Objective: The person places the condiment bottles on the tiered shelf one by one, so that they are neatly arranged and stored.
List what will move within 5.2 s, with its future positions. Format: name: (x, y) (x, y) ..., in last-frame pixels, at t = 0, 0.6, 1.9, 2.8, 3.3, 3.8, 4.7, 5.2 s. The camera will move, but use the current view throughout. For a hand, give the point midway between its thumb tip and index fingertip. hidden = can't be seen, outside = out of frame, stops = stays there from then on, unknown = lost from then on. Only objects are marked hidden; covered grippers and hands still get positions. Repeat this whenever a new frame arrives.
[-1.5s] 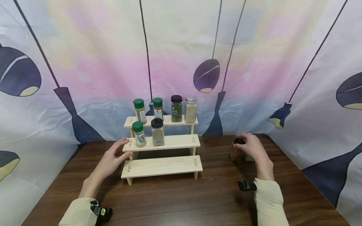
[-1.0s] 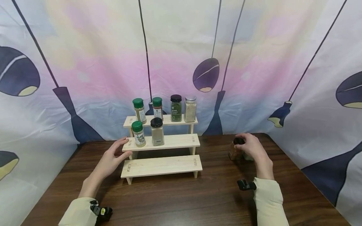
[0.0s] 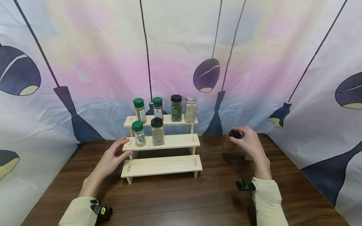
black-capped jar of reddish-brown spice: (231, 142) (220, 138) (206, 134) (188, 130) (181, 130) (177, 130) stops
right hand: (228, 133) (216, 131) (202, 125) (181, 121) (172, 120) (168, 121) (170, 121) (181, 125)

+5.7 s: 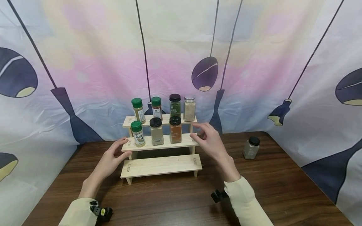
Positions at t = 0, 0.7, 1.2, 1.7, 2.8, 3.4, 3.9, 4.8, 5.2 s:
black-capped jar of gray-green spice: (251, 148) (251, 148) (251, 148) (251, 148) (251, 148) (250, 148) (249, 148) (235, 141) (226, 139)
right hand: (187, 130) (189, 132) (195, 131) (208, 129) (241, 131) (245, 139) (243, 138) (230, 131) (220, 130)

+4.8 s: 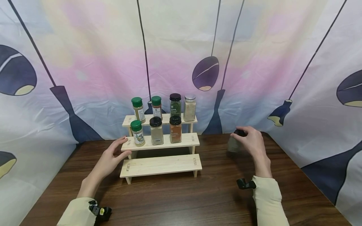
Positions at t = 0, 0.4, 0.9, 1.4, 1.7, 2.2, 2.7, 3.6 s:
black-capped jar of gray-green spice: (235, 142) (226, 139) (218, 139) (213, 139) (211, 138) (205, 131) (192, 130) (190, 129)
right hand: (231, 131) (220, 130) (211, 129) (207, 129) (205, 127) (197, 120) (182, 119) (181, 118)

